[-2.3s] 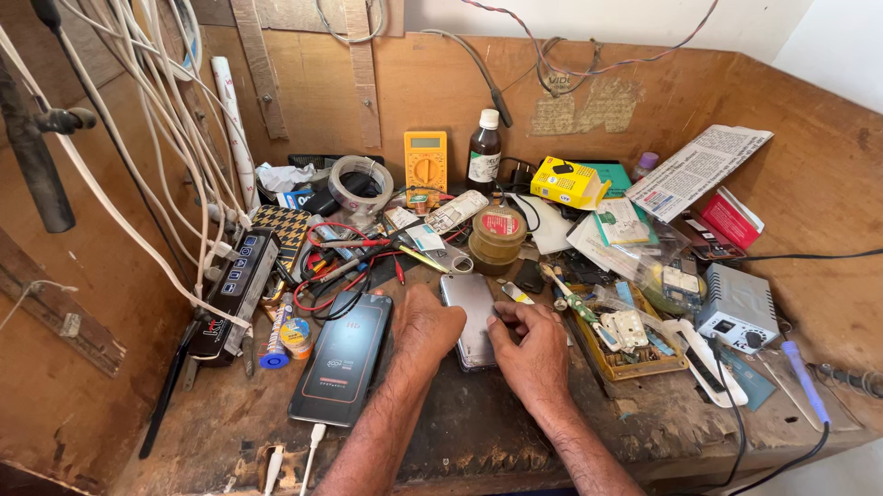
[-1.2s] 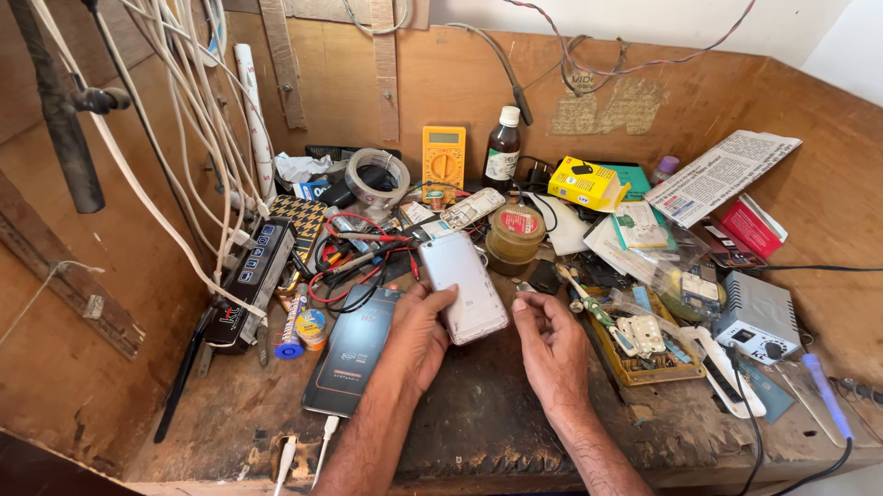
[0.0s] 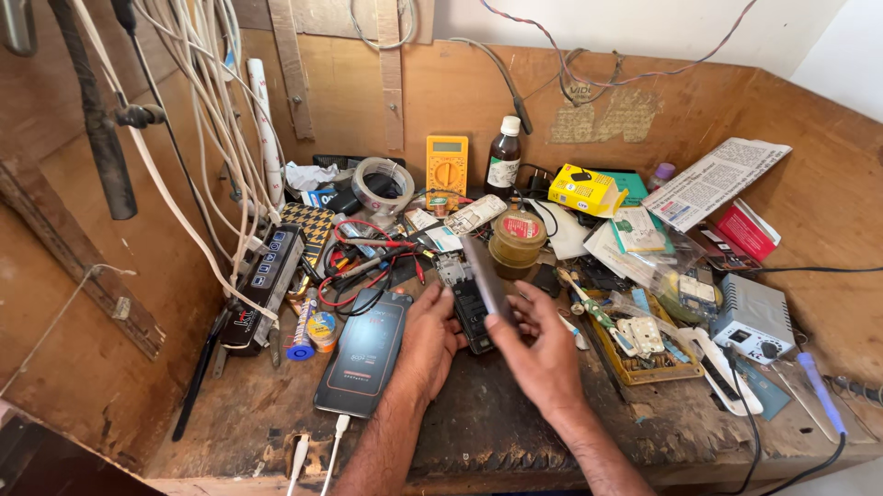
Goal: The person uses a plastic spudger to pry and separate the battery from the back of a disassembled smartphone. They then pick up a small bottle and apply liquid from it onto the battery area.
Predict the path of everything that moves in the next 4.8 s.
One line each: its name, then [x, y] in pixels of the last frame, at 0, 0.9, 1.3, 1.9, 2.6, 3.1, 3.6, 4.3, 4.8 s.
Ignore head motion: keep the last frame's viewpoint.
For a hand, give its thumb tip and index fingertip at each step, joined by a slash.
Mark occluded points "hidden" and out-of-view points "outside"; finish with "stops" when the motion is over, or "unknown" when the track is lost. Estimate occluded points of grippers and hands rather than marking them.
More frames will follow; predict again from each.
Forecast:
silver phone back cover: [487, 281] [533, 238] [575, 274] stops
flat pry tool (spudger): hidden [532, 302] [532, 302] [544, 302] [529, 294] [515, 286] [512, 303] [507, 309] [503, 306]
left hand: [446, 292]/[456, 283] [464, 304]/[462, 283] [462, 301]/[460, 283] [466, 299]/[465, 280] [465, 303]/[458, 277] [461, 302]/[445, 268] [460, 300]/[449, 267] [446, 295]/[446, 271] [439, 293]/[443, 270]
right hand: [491, 323]/[518, 288] [542, 278]/[573, 248] [574, 295]/[617, 278] [542, 312]/[559, 301] [533, 298]/[547, 296] [519, 293]/[520, 273] [503, 305]/[507, 285] [499, 312]/[503, 293] [504, 307]/[504, 294]

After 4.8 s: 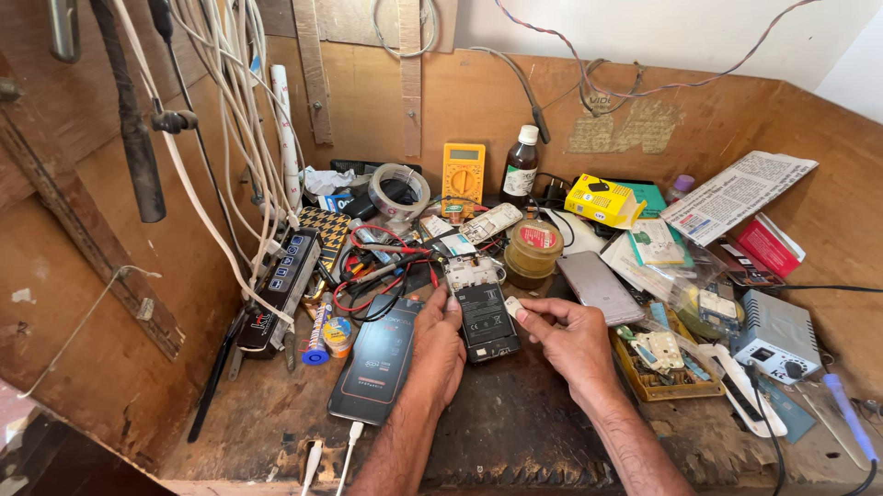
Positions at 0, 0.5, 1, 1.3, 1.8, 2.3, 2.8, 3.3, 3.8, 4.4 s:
opened smartphone with black battery: [481, 309] [482, 309] [481, 307] [483, 308] [488, 294] stops
flat pry tool (spudger): [523, 316] [525, 315] [522, 316] [536, 327] [533, 309] [536, 317] [544, 325] [534, 313] [542, 324] [537, 323]
left hand: [454, 300]/[458, 276] [455, 300]/[457, 275] [452, 297]/[461, 273] [454, 296]/[464, 274] [464, 286]/[476, 276] [462, 283]/[473, 272] [460, 283]/[474, 270] stops
right hand: [519, 315]/[519, 302] [518, 319]/[522, 302] [520, 318]/[518, 309] [526, 318]/[523, 312] [524, 307]/[528, 296] [526, 321]/[531, 310] [534, 316]/[531, 312] [528, 313]/[532, 304] [533, 315]/[532, 311] [535, 317]/[536, 311]

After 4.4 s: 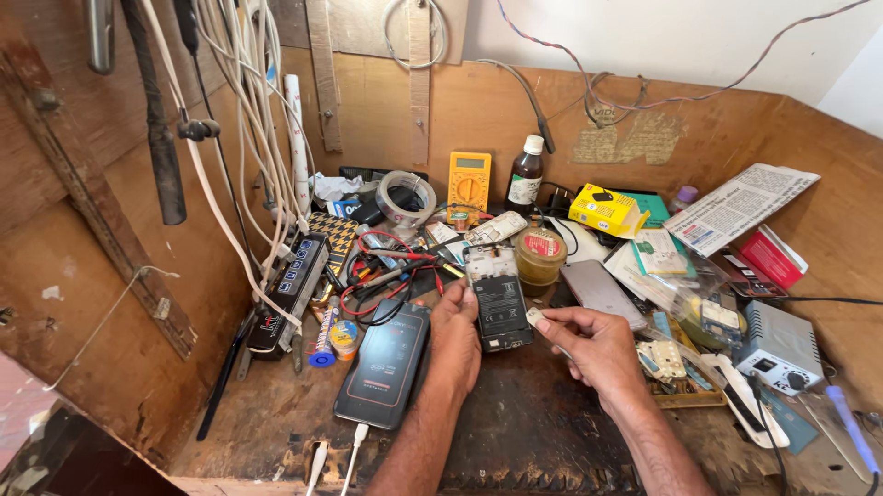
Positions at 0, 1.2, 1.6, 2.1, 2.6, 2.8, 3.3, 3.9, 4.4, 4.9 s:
opened smartphone with black battery: [498, 296] [506, 293] [538, 331] [508, 315] [505, 319] stops
flat pry tool (spudger): [545, 329] [567, 317] [598, 278] [568, 293] [541, 306] [535, 306] [533, 314] [529, 307] [542, 302] [535, 301]
left hand: [471, 290]/[485, 274] [442, 274]/[489, 275] [505, 295]/[522, 300] [481, 291]/[495, 288] [473, 295]/[489, 283] stops
right hand: [542, 325]/[542, 319] [530, 316]/[539, 321] [560, 289]/[561, 284] [563, 280]/[549, 298] [541, 311]/[546, 304] [533, 309]/[538, 295] [528, 311]/[530, 295] [531, 309]/[534, 303] [541, 303]/[548, 292] [538, 303]/[539, 299]

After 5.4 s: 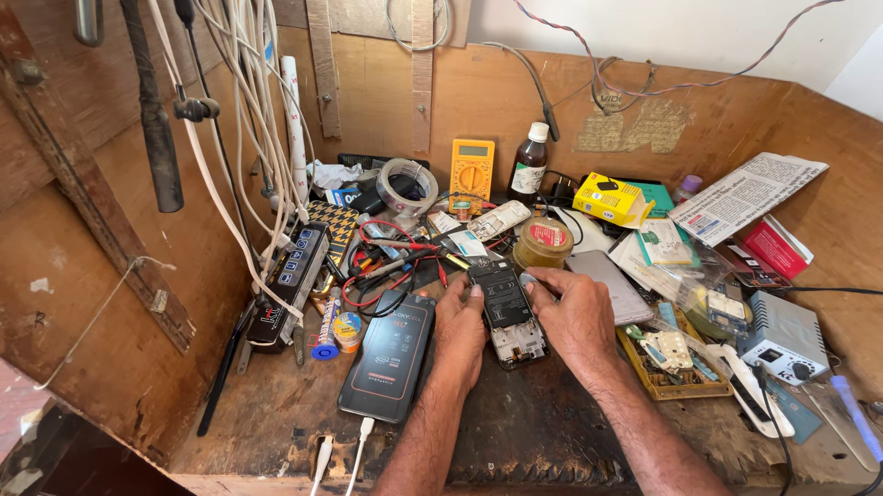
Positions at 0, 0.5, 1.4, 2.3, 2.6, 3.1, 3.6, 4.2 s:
opened smartphone with black battery: [506, 311] [501, 312] [500, 318] stops
flat pry tool (spudger): [533, 285] hidden hidden hidden hidden [540, 318] [531, 310] hidden
right hand: [530, 288]/[533, 272] [521, 285]/[520, 272] [514, 291]/[513, 279] [521, 312]/[519, 297] [527, 312]/[529, 298] [532, 311]/[527, 303] [528, 308]/[531, 292] [526, 317]/[527, 304]

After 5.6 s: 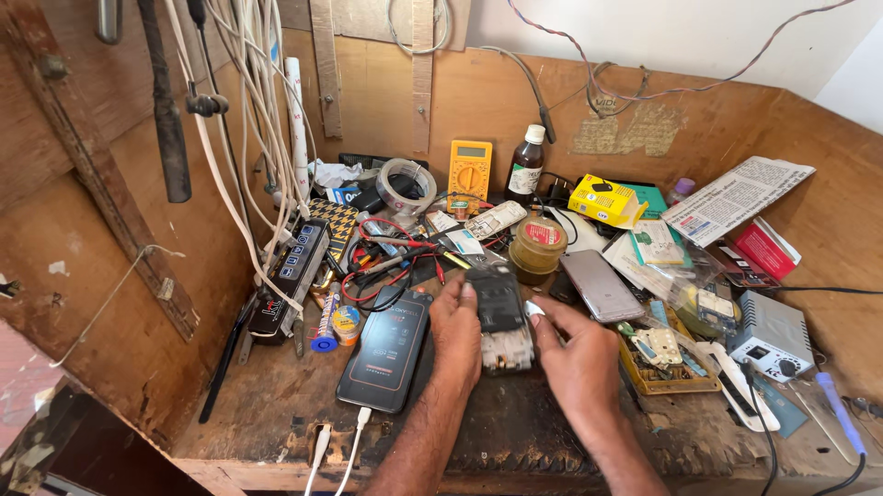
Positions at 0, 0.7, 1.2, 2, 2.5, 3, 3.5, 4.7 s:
flat pry tool (spudger): [539, 316] [536, 315] [539, 318] [545, 321] [535, 306] [530, 298] hidden [535, 301]
left hand: [469, 284]/[481, 272] [464, 284]/[474, 272] [467, 283]/[475, 270] [466, 283]/[474, 267] [474, 285]/[473, 257] [475, 286]/[480, 259] [474, 288]/[478, 261] [468, 284]/[471, 255]
right hand: [532, 315]/[537, 294] [528, 317]/[531, 300] [526, 308]/[524, 297] [541, 311]/[532, 303] [538, 314]/[539, 307] [529, 297]/[528, 288] stops

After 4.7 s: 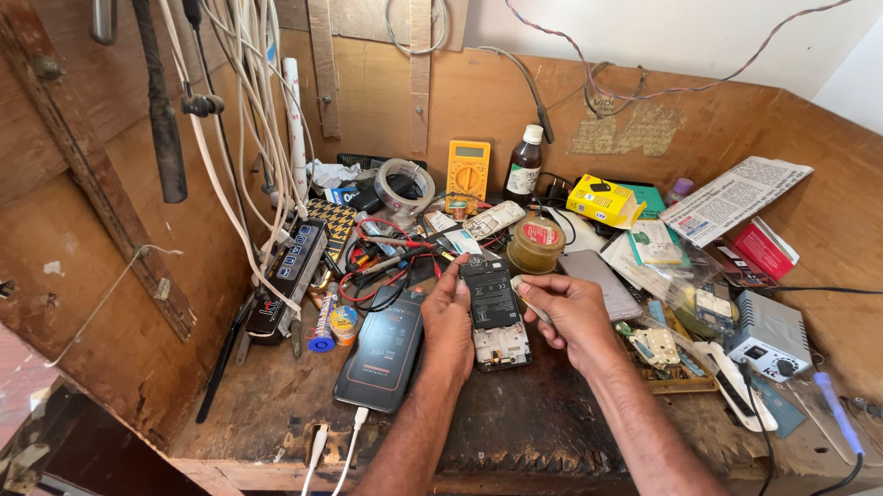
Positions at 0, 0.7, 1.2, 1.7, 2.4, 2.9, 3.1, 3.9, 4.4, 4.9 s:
flat pry tool (spudger): [531, 300] [524, 305] [525, 312] [541, 324] [533, 321] [543, 332] stops
right hand: [523, 290]/[520, 283] [519, 305]/[522, 295] [523, 313]/[522, 306] [532, 313]/[526, 307] [526, 316]/[525, 311] [531, 322]/[526, 316] [536, 321]/[528, 313] [530, 322]/[529, 317] [529, 321]/[526, 320] [534, 319]/[523, 312]

